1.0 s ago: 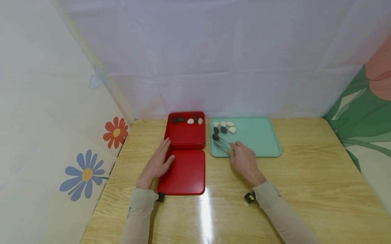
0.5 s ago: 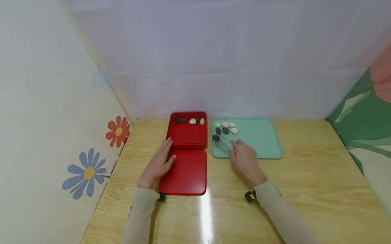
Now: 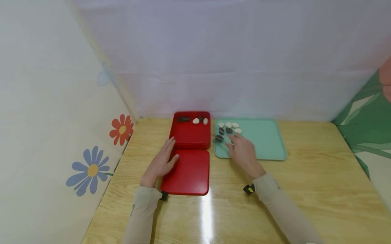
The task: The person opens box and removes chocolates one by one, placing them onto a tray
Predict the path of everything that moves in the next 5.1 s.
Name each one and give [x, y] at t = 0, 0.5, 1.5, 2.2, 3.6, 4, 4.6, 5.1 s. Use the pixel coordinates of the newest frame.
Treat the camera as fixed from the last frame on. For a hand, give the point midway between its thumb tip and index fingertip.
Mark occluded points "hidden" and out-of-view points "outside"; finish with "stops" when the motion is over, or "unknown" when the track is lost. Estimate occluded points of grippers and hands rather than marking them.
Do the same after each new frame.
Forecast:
metal tongs: [222, 138] [214, 128] [204, 121] [201, 120] [201, 120] [204, 121] [213, 122] [221, 123]
white heart-shaped chocolate: [196, 121] [196, 121] [196, 121] [196, 121] [194, 119] [197, 118] [204, 119] [212, 120]
right hand: [220, 140] [211, 132] [201, 130] [198, 127] [198, 126] [202, 125] [209, 125] [219, 130]

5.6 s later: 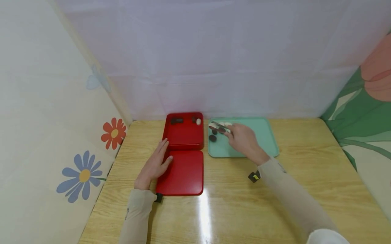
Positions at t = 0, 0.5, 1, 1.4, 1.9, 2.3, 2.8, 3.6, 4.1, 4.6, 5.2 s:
metal tongs: [221, 128] [226, 133] [229, 136] [229, 139] [229, 137] [228, 135] [222, 131] [210, 122] [207, 120] [204, 120] [199, 122]
white heart-shaped chocolate: [213, 125] [218, 131] [221, 136] [221, 137] [222, 138] [222, 138] [222, 138] hidden hidden hidden hidden
right hand: [219, 133] [224, 136] [227, 140] [227, 141] [228, 140] [226, 138] [220, 136] [209, 129] [203, 123] [200, 125] [197, 127]

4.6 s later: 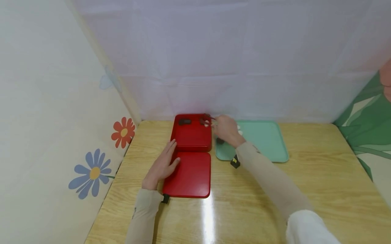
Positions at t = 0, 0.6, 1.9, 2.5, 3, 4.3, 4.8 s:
metal tongs: [212, 122] [207, 123] [207, 122] [208, 121] [215, 130] [235, 144] [240, 142]
dark square chocolate: [202, 122] [202, 122] [202, 120] [201, 118] [206, 126] [224, 137] [228, 135]
right hand: [208, 127] [205, 129] [204, 129] [205, 127] [212, 137] [230, 146] [235, 146]

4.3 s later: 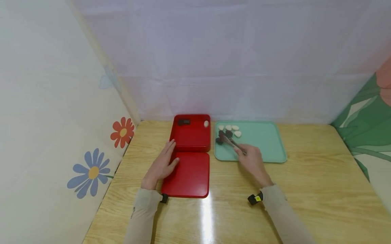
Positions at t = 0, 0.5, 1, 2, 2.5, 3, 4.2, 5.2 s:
metal tongs: [233, 144] [238, 143] [243, 142] [247, 144] [247, 144] [249, 144] [238, 135] [213, 120]
dark square chocolate: [222, 138] [227, 136] [233, 136] [237, 140] stops
right hand: [228, 147] [234, 147] [240, 146] [246, 150] [246, 150] [248, 150] [236, 138] [207, 124]

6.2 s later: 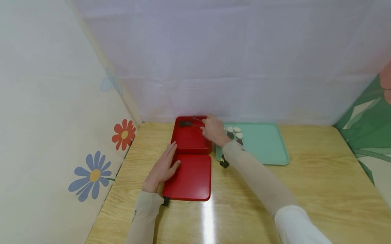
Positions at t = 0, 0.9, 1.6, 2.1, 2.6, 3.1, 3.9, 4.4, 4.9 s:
metal tongs: [198, 123] [195, 123] [197, 123] [197, 123] [201, 125] [208, 126] [219, 134] [226, 141] [232, 145]
dark square chocolate: [188, 124] [188, 124] [189, 123] [189, 122] [191, 123] [195, 123] [205, 128] [212, 134] [217, 139]
right hand: [195, 126] [194, 127] [195, 126] [195, 125] [199, 128] [205, 128] [217, 137] [224, 143] [231, 148]

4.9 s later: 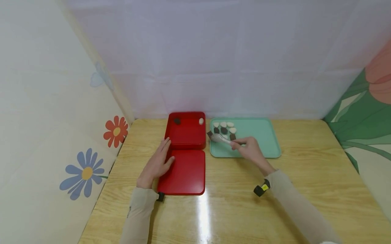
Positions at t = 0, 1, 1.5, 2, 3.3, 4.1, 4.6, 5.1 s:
metal tongs: [225, 140] [229, 151] [230, 151] [231, 150] [224, 132] [204, 122] [195, 119] [189, 120]
dark square chocolate: [210, 134] [215, 146] stops
right hand: [224, 143] [230, 152] [230, 155] [232, 154] [220, 134] [199, 125] [192, 121] [186, 122]

